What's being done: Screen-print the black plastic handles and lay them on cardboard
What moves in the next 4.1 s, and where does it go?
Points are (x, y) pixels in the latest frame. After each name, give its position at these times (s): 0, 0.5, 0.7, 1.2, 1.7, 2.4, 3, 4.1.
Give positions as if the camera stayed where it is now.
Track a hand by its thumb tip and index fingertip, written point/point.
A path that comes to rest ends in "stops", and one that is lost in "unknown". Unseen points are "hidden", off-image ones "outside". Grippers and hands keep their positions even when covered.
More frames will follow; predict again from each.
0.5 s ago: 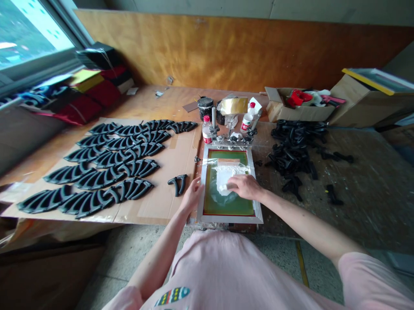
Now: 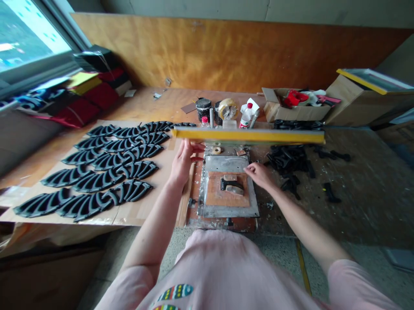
yellow-edged printing screen frame: (245, 138) (245, 132) (245, 132) (245, 132) (244, 152) (227, 182) (228, 182) (235, 132)
small squeegee: (230, 125) (230, 125) (230, 125) (230, 125) (230, 125) (229, 181) (233, 188) hidden
black plastic handle: (232, 184) (210, 191) (171, 185) (172, 189) (167, 189) stops
black plastic handle: (294, 190) (294, 190) (289, 180) (235, 184) (231, 183) hidden hidden (213, 191)
left hand: (185, 138)/(197, 140) (209, 186)/(215, 192) (176, 183)/(179, 191) (179, 174)/(177, 184) (183, 143)/(199, 151) (203, 186)/(201, 181) (203, 186)/(201, 181) (212, 189)/(214, 197)
right hand: (246, 168)/(250, 169) (227, 192)/(227, 192) (281, 185)/(283, 177) (241, 185)/(234, 181) (222, 204)/(219, 195) (231, 183)/(228, 183) (230, 191)/(224, 188) (226, 192)/(226, 190)

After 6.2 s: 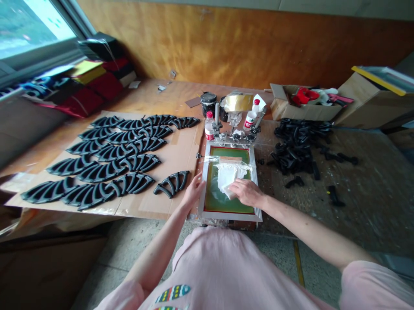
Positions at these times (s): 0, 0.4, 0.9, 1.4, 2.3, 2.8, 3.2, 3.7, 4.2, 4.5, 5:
yellow-edged printing screen frame: (230, 180) (230, 179) (237, 174) (249, 132) (249, 132) (249, 132) (249, 132) (249, 132) (249, 132) (249, 132) (242, 160)
small squeegee: (232, 190) (230, 193) (240, 131) stops
black plastic handle: (184, 179) (184, 179) (184, 179) (184, 179) (184, 179) (182, 179) (183, 180) (188, 141) (193, 133) stops
black plastic handle: (177, 182) (177, 182) (177, 182) (177, 182) (177, 182) (175, 180) (176, 181) (181, 140) (188, 132) stops
black plastic handle: (170, 184) (170, 184) (170, 184) (170, 184) (170, 184) (166, 185) (167, 183) (173, 138) (182, 131) stops
black plastic handle: (162, 189) (162, 189) (162, 189) (162, 189) (162, 189) (160, 190) (161, 187) (165, 140) (176, 133) stops
black plastic handle: hidden hidden hidden (229, 177) (156, 195) (155, 196) (153, 195) (158, 144) (171, 135) stops
black plastic handle: (294, 182) (294, 182) (294, 182) (294, 182) (272, 171) (230, 181) (227, 180) (230, 180) (228, 181) (228, 182) hidden
left hand: (206, 182)/(202, 175) (205, 181)/(203, 176) (195, 160)/(203, 164) (221, 177)/(225, 182) (163, 192)/(162, 198) (186, 184)/(175, 183) (185, 189)/(176, 186) (186, 149)/(181, 144) (191, 140)/(186, 133) (193, 136)/(192, 135) (191, 147)/(202, 150)
right hand: (236, 191)/(232, 193) (232, 194)/(227, 192) (261, 145)/(261, 141) (230, 182)/(233, 183) (270, 173)/(271, 167) (238, 182)/(233, 181) (224, 198)/(217, 189) (239, 185)/(233, 182) (246, 191)/(245, 194) (224, 191)/(222, 178) (244, 191)/(241, 191)

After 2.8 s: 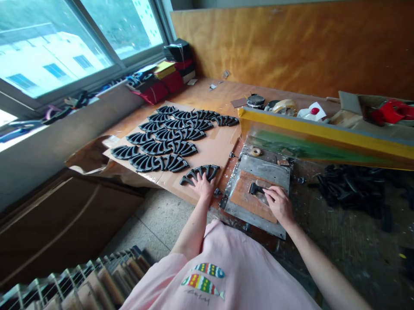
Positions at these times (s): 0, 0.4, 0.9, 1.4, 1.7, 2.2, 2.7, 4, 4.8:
yellow-edged printing screen frame: (307, 142) (307, 142) (307, 142) (307, 142) (307, 142) (287, 172) (260, 190) (302, 156) (308, 142)
small squeegee: (287, 140) (287, 140) (287, 140) (287, 140) (287, 140) (287, 140) (267, 176) (283, 133) (283, 133)
black plastic handle: (213, 172) (213, 173) (226, 138) (232, 132) (232, 132) (232, 132) (232, 132) hidden hidden
black plastic handle: (206, 171) (207, 172) (220, 136) (227, 130) (226, 132) (226, 132) (226, 132) hidden hidden
black plastic handle: (199, 173) (200, 171) (213, 133) (222, 128) (221, 131) (221, 131) (221, 131) hidden hidden
black plastic handle: (193, 176) (194, 174) (207, 133) (216, 129) (216, 131) (216, 131) (216, 131) hidden hidden
black plastic handle: (187, 180) (186, 179) (200, 136) (211, 130) (212, 131) (212, 131) (212, 131) hidden hidden
left hand: (214, 178)/(205, 174) (212, 182)/(205, 177) (222, 146)/(218, 140) (228, 138)/(224, 131) (232, 135)/(232, 134) (233, 145)/(240, 151) (234, 181)/(231, 173) (237, 134)/(243, 138) unknown
right hand: (267, 194)/(262, 191) (247, 205)/(243, 193) (268, 197)/(262, 192) (275, 206)/(272, 209) (249, 198)/(251, 183) (273, 205)/(268, 204) (262, 179)/(265, 174) (288, 181)/(293, 184) (323, 185)/(324, 182)

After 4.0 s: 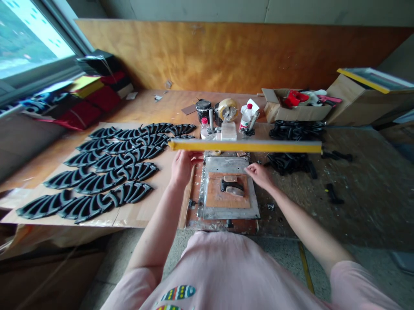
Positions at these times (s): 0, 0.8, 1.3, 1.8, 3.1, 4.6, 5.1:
yellow-edged printing screen frame: (241, 146) (240, 133) (240, 133) (240, 133) (240, 133) (227, 183) (228, 183)
small squeegee: (228, 132) (228, 132) (228, 132) (228, 132) hidden (230, 190) (232, 188)
black plastic handle: (232, 185) hidden hidden hidden (181, 184) stops
black plastic handle: hidden hidden hidden (287, 157) (229, 185) hidden hidden
right hand: (247, 168)/(252, 169) (272, 162)/(272, 159) (290, 144)/(297, 146) (286, 164)/(284, 159) (227, 186)/(231, 184) (235, 189)/(230, 191) (229, 190)/(226, 186)

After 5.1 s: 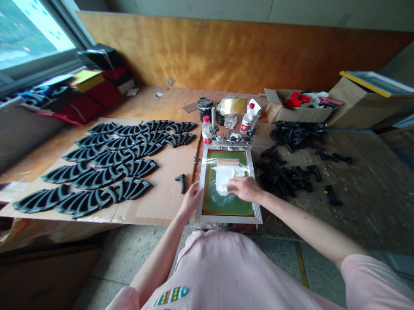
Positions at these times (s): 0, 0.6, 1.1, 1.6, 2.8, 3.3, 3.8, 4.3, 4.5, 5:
yellow-edged printing screen frame: (228, 183) (243, 133) (236, 132) (236, 132) (241, 156) (228, 182) (227, 182) (230, 182) (236, 168) (243, 131)
small squeegee: (233, 187) hidden hidden hidden (233, 134) (231, 165) (232, 181) (232, 156) (234, 136) (234, 136)
black plastic handle: hidden (231, 184) (199, 187) (175, 183) hidden (177, 184) stops
black plastic handle: hidden hidden hidden (289, 178) (231, 182) hidden hidden hidden hidden (221, 187)
left hand: (203, 188)/(200, 183) (186, 136)/(195, 137) (201, 185)/(204, 191) (179, 182)/(175, 191) (186, 148)/(197, 152) (204, 188)/(201, 182) (203, 188)/(201, 183) (201, 182)/(199, 177) (191, 158)/(197, 159) (222, 187)/(226, 193)
right hand: (229, 189)/(226, 185) (243, 173)/(247, 173) (241, 187)/(240, 185) (289, 180)/(288, 176) (223, 195)/(222, 184) (230, 170)/(229, 161) (233, 186)/(228, 187) (233, 157)/(231, 144) (256, 151)/(255, 150) (225, 191)/(228, 190)

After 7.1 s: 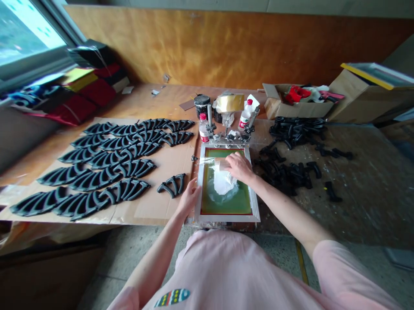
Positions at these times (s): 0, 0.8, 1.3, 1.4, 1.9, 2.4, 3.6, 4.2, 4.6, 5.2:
yellow-edged printing screen frame: (226, 181) (226, 181) (240, 137) (242, 126) (243, 130) (243, 130) (241, 148) (227, 182) (226, 182) (230, 182)
small squeegee: (226, 164) (229, 177) (230, 127) (230, 127) (230, 127) (230, 127) (230, 127) (227, 171) (231, 182) (227, 154)
black plastic handle: hidden hidden (230, 184) (230, 183) (192, 196) (161, 191) (160, 195) stops
black plastic handle: hidden hidden hidden hidden hidden (277, 175) (230, 181) hidden hidden hidden
left hand: (202, 187)/(198, 180) (202, 186)/(199, 181) (182, 137)/(193, 139) (183, 131)/(193, 133) (197, 192)/(201, 196) (167, 189)/(167, 200) (180, 141)/(192, 147) (202, 187)/(199, 181) (201, 187)/(199, 183) (193, 176)/(196, 173)
right hand: (227, 168)/(226, 162) (227, 182)/(223, 177) (247, 164)/(250, 166) (238, 177)/(243, 177) (235, 189)/(231, 189) (274, 177)/(274, 175) (222, 204)/(218, 196) (227, 175)/(225, 172) (233, 184)/(228, 186) (239, 149)/(240, 137)

